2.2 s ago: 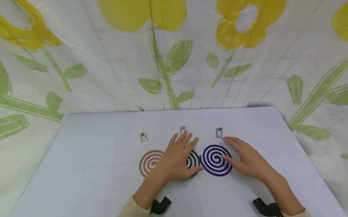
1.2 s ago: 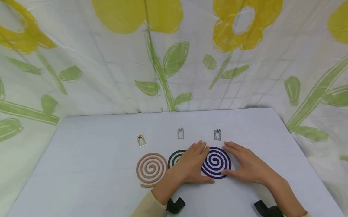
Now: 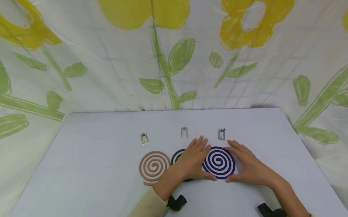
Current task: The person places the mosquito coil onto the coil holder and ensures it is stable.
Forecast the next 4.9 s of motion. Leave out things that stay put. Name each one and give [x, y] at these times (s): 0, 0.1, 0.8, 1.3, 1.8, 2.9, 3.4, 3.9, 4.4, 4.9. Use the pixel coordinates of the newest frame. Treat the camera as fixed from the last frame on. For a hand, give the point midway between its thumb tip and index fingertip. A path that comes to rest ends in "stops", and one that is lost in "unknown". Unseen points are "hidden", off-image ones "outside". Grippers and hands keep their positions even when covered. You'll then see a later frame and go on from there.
purple mosquito coil: [219, 163] [219, 163] [220, 163] [221, 161] [219, 157] [221, 155] [220, 153] [221, 151] [220, 145] [221, 142]
left hand: [211, 161] [211, 161] [212, 163] [212, 161] [212, 158] [212, 155] [212, 154] [212, 151] [211, 146] [211, 142]
right hand: [223, 165] [222, 165] [223, 166] [223, 163] [223, 159] [225, 156] [224, 156] [226, 154] [225, 149] [226, 144]

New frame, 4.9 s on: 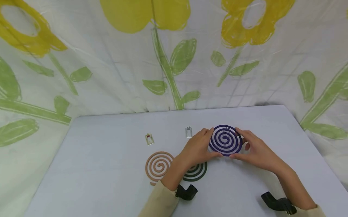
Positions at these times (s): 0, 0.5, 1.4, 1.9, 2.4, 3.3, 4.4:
purple mosquito coil: [226, 140] [226, 136] [230, 127] stops
left hand: [216, 141] [218, 136] [222, 129] [221, 125] [219, 124] [219, 123] [219, 120]
right hand: [231, 143] [233, 139] [235, 131] [234, 130] [234, 127] [234, 122] [235, 119]

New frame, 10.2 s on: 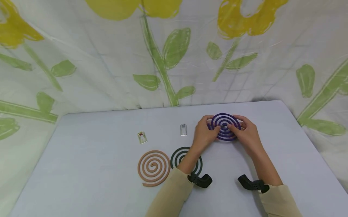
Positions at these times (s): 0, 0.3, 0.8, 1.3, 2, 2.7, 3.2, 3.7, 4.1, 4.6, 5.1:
left hand: [215, 122] [215, 122] [215, 122] [215, 122] [214, 122] [212, 122] [211, 123] [196, 128] [184, 136] [175, 145] [175, 155]
right hand: [229, 120] [228, 120] [230, 120] [230, 120] [230, 121] [232, 119] [234, 117] [222, 118] [210, 125] [197, 141] [191, 155]

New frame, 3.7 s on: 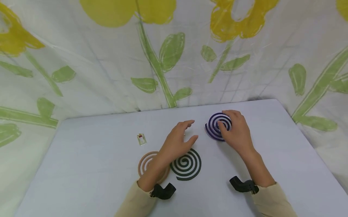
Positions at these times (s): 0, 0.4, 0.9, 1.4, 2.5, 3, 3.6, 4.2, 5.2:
left hand: [194, 129] [182, 136] [174, 146] [175, 156] [176, 165] unknown
right hand: [219, 118] [208, 125] [195, 141] [190, 154] [191, 162] stops

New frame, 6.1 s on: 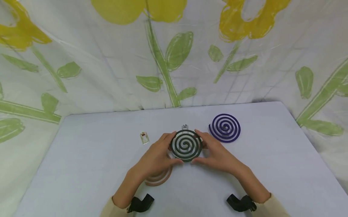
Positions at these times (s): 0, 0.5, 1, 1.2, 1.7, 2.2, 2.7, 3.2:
dark green mosquito coil: [186, 145] [184, 137] [183, 128] stops
left hand: [177, 146] [176, 138] [174, 127] stops
right hand: [191, 147] [189, 138] [187, 125] [186, 123] [183, 123] [186, 121] [187, 121] [184, 121]

